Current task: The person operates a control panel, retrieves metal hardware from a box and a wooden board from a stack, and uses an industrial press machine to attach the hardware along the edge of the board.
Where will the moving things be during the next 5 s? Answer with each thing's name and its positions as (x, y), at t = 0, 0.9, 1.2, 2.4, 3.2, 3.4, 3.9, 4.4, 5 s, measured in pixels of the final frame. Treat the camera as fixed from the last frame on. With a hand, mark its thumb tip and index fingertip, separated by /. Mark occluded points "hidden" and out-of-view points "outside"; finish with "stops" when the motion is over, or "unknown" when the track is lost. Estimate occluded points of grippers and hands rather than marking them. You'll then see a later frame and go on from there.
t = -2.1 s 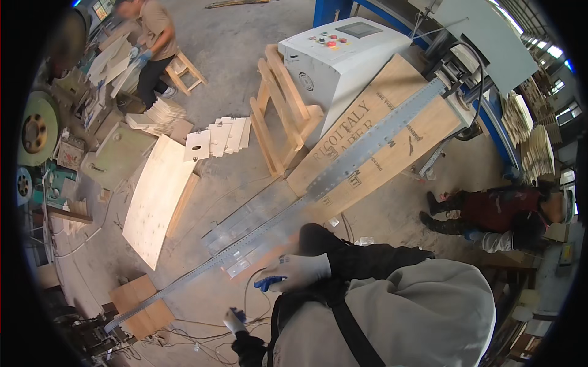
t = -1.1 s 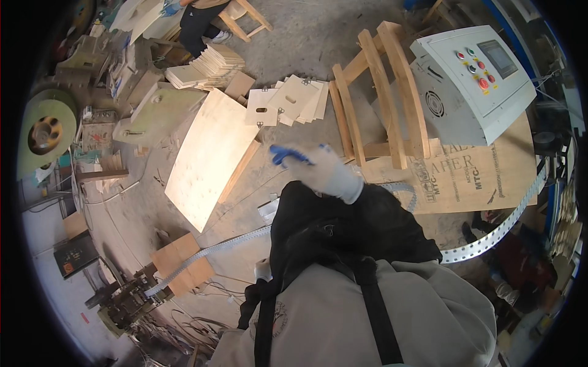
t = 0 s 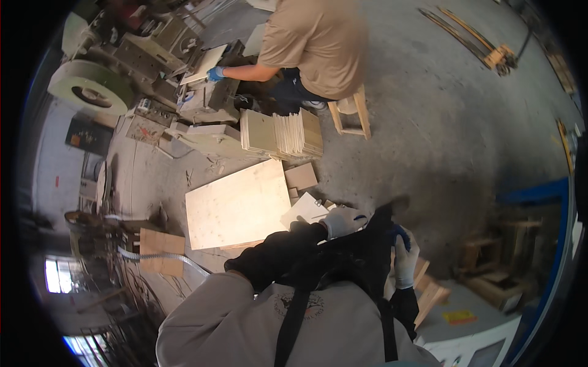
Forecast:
left hand: (358, 226)/(362, 221) (486, 167)/(480, 171) (509, 183)/(504, 182) unknown
right hand: (400, 236)/(398, 226) (533, 231)/(535, 231) (486, 341)/(483, 346) outside outside outside (489, 339)/(490, 345) (486, 343)/(487, 350) (495, 339)/(497, 345)

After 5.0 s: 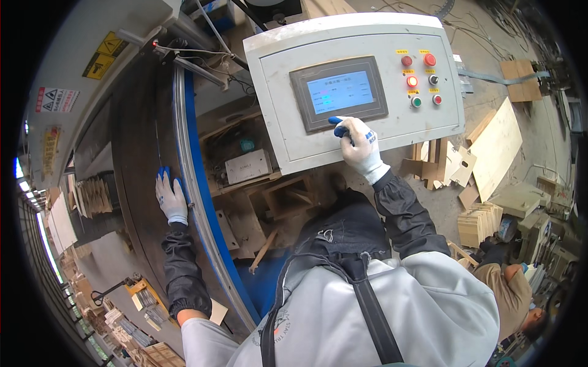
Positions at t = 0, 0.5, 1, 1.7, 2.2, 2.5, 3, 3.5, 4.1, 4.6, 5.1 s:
right hand: (347, 134)/(338, 125) (375, 118)/(369, 111) (371, 108)/(363, 100) (372, 99)/(362, 92) (369, 96)/(360, 90) (371, 100)/(362, 93) (370, 102)/(363, 95) (329, 165)/(326, 160) (317, 185)/(316, 178) (313, 174)/(305, 160) (311, 175)/(302, 159)

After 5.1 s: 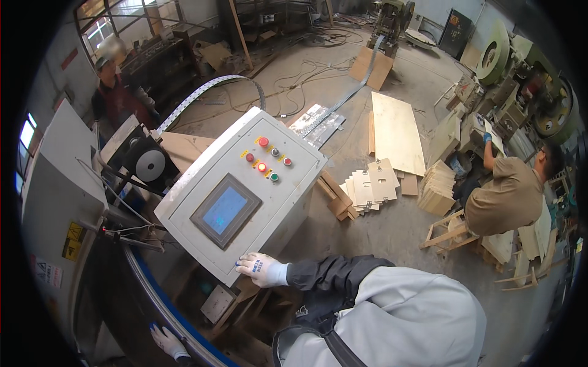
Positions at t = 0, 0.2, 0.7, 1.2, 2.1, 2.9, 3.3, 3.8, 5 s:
left hand: (162, 327)/(153, 324) (165, 323)/(156, 319) (165, 324)/(155, 320) (164, 325)/(153, 322) (165, 330)/(156, 326) outside/(192, 362) outside outside outside
right hand: (253, 275)/(239, 268) (257, 276)/(243, 270) (331, 277)/(337, 279) (323, 284)/(324, 287) (321, 261)/(321, 256) (324, 284)/(320, 278) (288, 313)/(278, 309) (287, 345)/(279, 348) unknown

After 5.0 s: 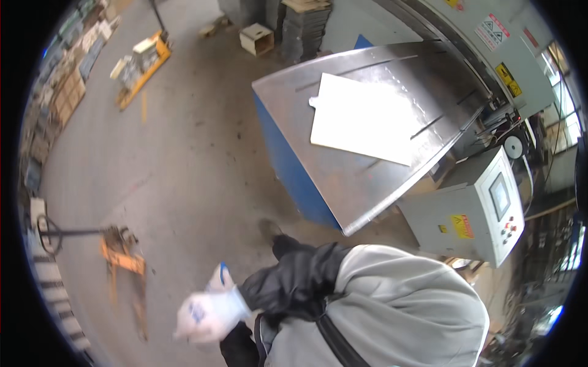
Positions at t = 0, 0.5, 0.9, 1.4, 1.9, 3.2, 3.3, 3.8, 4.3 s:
plywood board with metal clips: (363, 119) (363, 119) (363, 119) (367, 121) (368, 97) (407, 45) (406, 48) (405, 68) (411, 58)
left hand: (232, 277)/(220, 269) (192, 237)/(192, 241) (149, 162)/(149, 168) (189, 87)/(187, 92) outside (383, 28)/(394, 27) (390, 35)/(401, 35) (393, 53)/(407, 54) (341, 97)/(359, 100)
right hand: (202, 337)/(187, 326) (107, 204)/(106, 194) (254, 33)/(263, 25) (345, 100)/(366, 111) (351, 85)/(371, 89) (393, 43)/(407, 50) (392, 52)/(405, 58) (353, 34)/(371, 40) (245, 52)/(252, 58)

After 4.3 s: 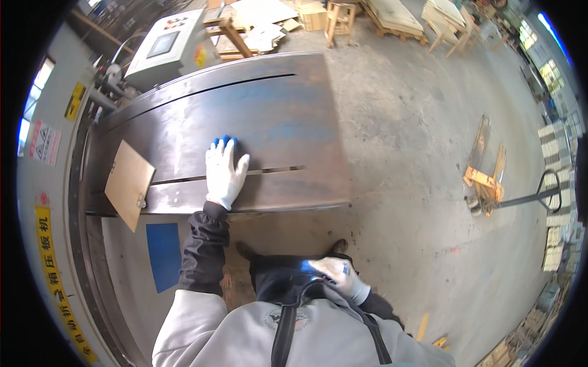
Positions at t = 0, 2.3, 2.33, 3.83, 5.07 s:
white AIMLI box with hinged lid: hidden (187, 122) (187, 122) (191, 130) (204, 103)
left hand: (240, 157)/(227, 140) (265, 144)/(243, 156) (266, 142)/(245, 156) (272, 142)/(255, 162) (222, 107)/(219, 120)
right hand: (316, 278)/(311, 263) (187, 114)/(188, 112) (185, 118)/(185, 114) (185, 131)/(190, 132) (190, 90)/(179, 99)

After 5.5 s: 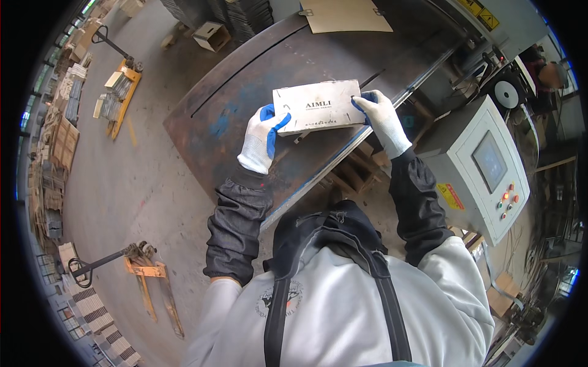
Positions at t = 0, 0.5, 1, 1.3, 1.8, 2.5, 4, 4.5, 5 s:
white AIMLI box with hinged lid: (318, 108) (323, 105) (317, 99) (317, 102) (321, 94) (321, 91) (366, 151) (402, 128) (395, 135)
small metal hardware piece: hidden hidden hidden (342, 103) (390, 79) (401, 119) hidden hidden hidden
left hand: (288, 114)/(288, 109) (273, 93)/(279, 92) (292, 123)/(292, 115) (289, 122)/(292, 114) (323, 107)/(324, 98) (355, 107)/(358, 97) (346, 136)/(339, 111) (326, 127)/(328, 102) (334, 131)/(332, 105)
right hand: (356, 98)/(361, 101) (376, 65)/(352, 73) (350, 101)/(349, 95) (351, 104)/(345, 100) (392, 87)/(393, 82) (410, 120)/(401, 115) (393, 174)/(382, 173) (411, 145)/(402, 153) (392, 140)/(394, 146)

